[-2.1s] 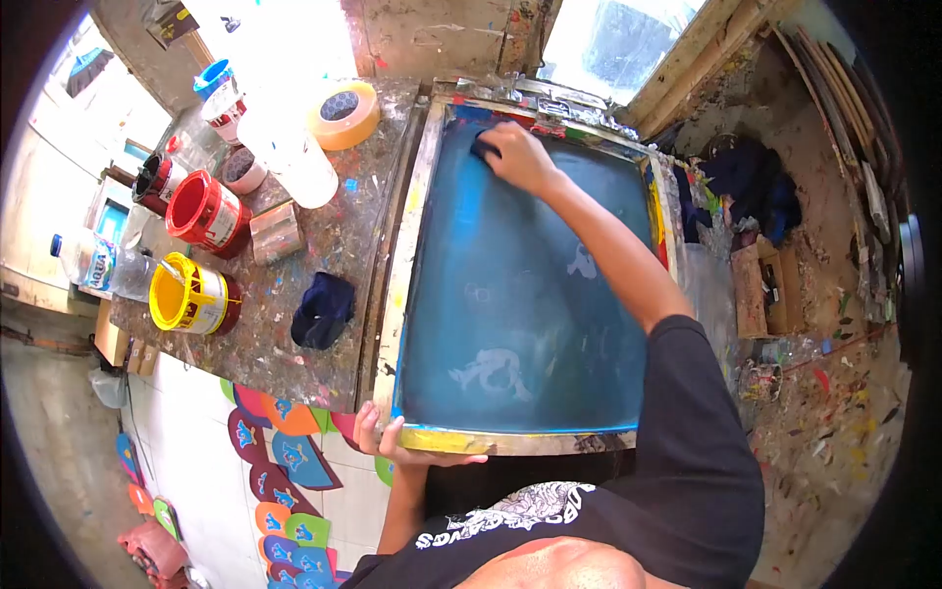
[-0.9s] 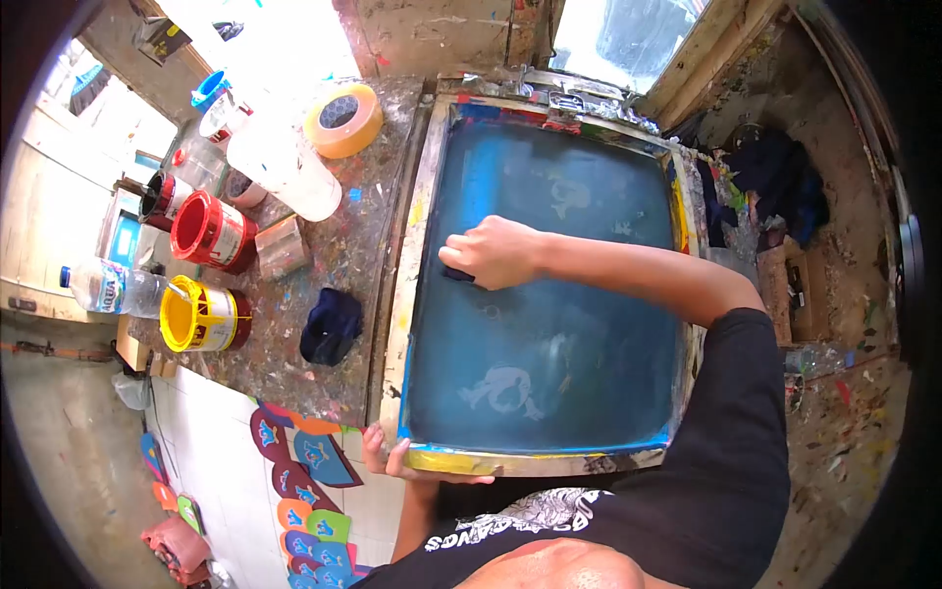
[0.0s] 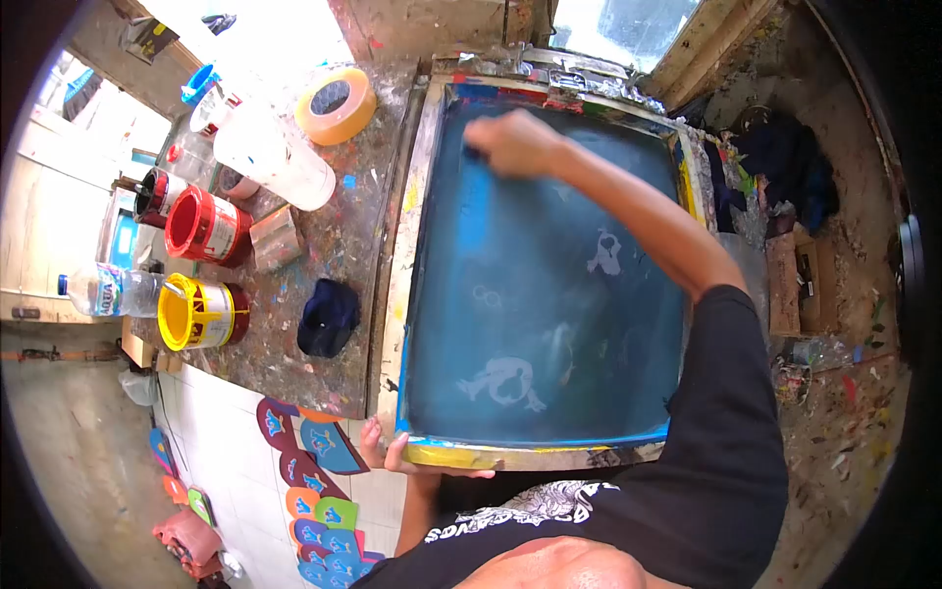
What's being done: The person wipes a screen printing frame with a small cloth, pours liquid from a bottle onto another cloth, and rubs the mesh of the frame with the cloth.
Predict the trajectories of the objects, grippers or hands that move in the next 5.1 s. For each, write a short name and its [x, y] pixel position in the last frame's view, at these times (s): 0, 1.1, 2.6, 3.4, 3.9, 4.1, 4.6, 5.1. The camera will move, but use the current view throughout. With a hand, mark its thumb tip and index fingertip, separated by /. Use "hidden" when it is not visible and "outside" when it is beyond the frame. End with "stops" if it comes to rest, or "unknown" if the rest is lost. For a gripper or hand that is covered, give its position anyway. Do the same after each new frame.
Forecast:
dark navy wiping cloth: [474, 150] [483, 245] [472, 227] [565, 303] [461, 393] [540, 313] [504, 389] [470, 340]
wooden screen printing frame with blue mesh: [545, 274] [553, 275] [554, 280] [564, 309] [562, 313] [560, 315] [570, 319] [570, 319]
left hand: [452, 453]/[400, 439] [484, 457]/[400, 438] [488, 461]/[404, 438] [492, 460]/[403, 436] stops
right hand: [491, 170]/[480, 160] [500, 216]/[489, 209] [504, 252]/[472, 243] [576, 333]/[544, 313] [487, 376]/[458, 381] [554, 349]/[526, 343] [534, 390]/[493, 390] [483, 360]/[448, 364]

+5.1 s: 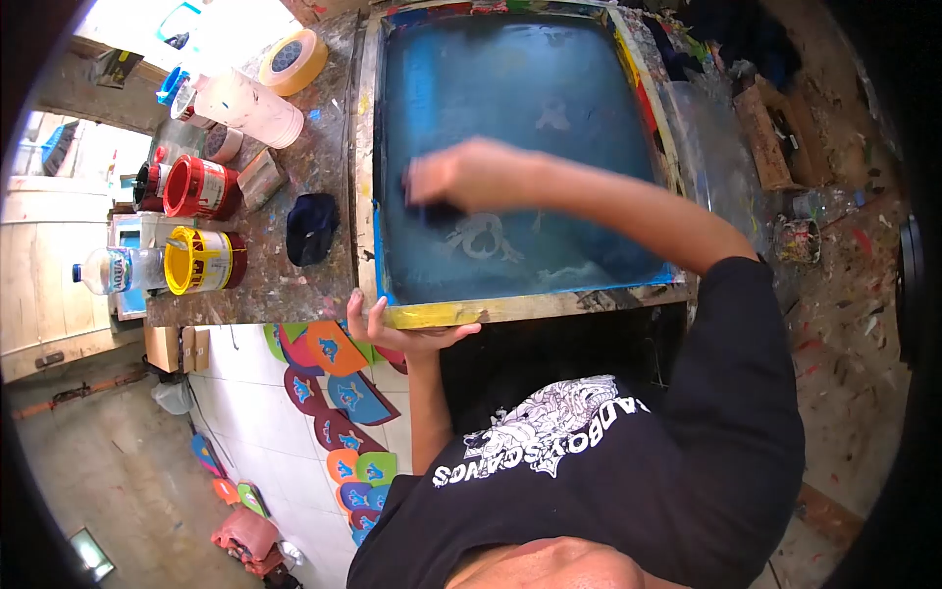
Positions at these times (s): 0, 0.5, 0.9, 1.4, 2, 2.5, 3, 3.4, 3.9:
dark navy wiping cloth: [431, 202] [477, 165] [543, 164] [613, 235] [567, 269] [471, 294] [577, 272] [616, 234] [609, 216]
right hand: [449, 220]/[416, 229] [503, 221]/[458, 213] [561, 187]/[527, 173] [635, 216]/[619, 197] [608, 251]/[580, 233] [481, 282]/[464, 291] [631, 283]/[597, 270] [634, 199]/[628, 175] [619, 192]/[596, 167]

